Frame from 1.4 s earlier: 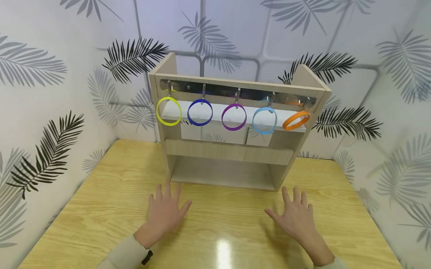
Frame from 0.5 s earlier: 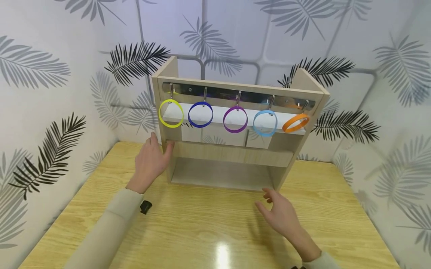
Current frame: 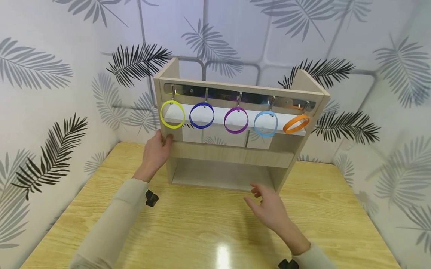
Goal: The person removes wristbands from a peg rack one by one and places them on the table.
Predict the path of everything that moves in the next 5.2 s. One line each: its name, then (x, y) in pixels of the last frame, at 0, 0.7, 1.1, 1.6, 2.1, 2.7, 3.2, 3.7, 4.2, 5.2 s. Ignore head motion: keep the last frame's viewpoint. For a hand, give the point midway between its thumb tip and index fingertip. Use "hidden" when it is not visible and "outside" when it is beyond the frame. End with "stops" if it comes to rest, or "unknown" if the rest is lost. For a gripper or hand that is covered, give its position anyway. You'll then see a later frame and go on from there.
yellow wristband: (172, 114) (172, 114) (172, 114) (172, 114) (172, 114) (172, 114) (171, 115) (170, 115) (171, 122) (194, 157)
right hand: (246, 187) (221, 167) (210, 153) (197, 136) (185, 119) (184, 112) (184, 114) (183, 112) (185, 117) (203, 151)

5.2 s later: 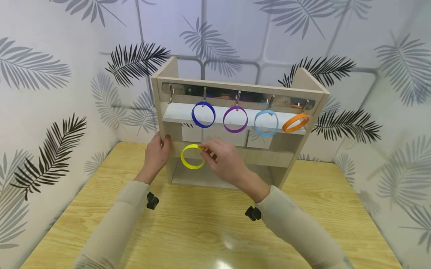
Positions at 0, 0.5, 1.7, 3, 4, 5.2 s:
yellow wristband: (193, 157) (197, 177) (199, 198) (201, 200) stops
right hand: (202, 150) (204, 169) (206, 186) (208, 186) (209, 190) (211, 181)

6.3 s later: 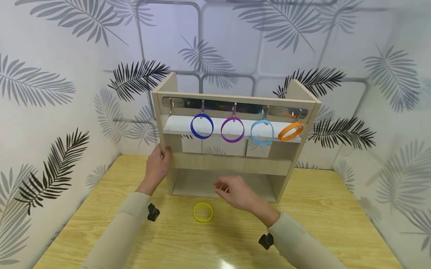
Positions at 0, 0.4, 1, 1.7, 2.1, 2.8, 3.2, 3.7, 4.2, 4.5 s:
dark blue wristband: (202, 126) (202, 126) (202, 126) (202, 126) (202, 126) (202, 126) (201, 126) (199, 128) (200, 142) (209, 163)
right hand: (215, 185) (217, 184) (218, 182) (220, 161) (215, 146) (213, 127) (208, 123) (207, 122) (208, 133) (215, 152)

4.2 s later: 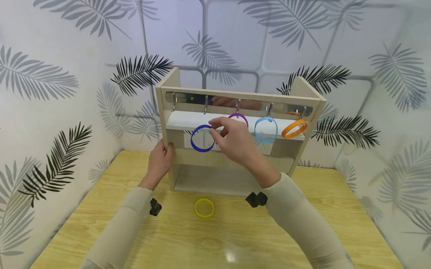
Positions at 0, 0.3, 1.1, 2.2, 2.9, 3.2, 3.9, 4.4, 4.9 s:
dark blue wristband: (203, 138) (212, 159) (230, 192) (235, 210) (233, 210) stops
right hand: (211, 129) (217, 148) (233, 181) (238, 197) (235, 196) (234, 195) (237, 192) (238, 182) (242, 159)

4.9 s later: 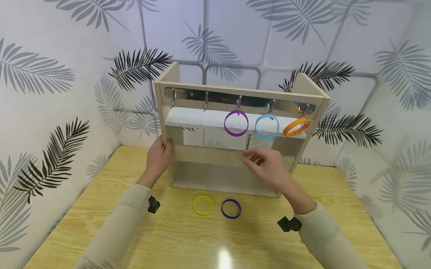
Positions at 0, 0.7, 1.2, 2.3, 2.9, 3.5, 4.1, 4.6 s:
purple wristband: (236, 123) (236, 123) (236, 124) (236, 124) (239, 151) (244, 177) (252, 199) (254, 211)
right hand: (243, 157) (245, 125) (241, 118) (239, 118) (240, 143) (244, 167) (251, 186) (253, 196)

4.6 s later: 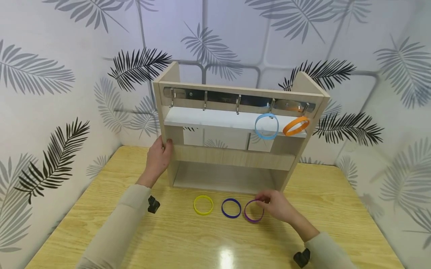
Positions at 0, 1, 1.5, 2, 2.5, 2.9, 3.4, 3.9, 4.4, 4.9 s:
right hand: (253, 196) (253, 196) (253, 197) (257, 190) (259, 174) (265, 158) (275, 139) (277, 129) (275, 125) (273, 122)

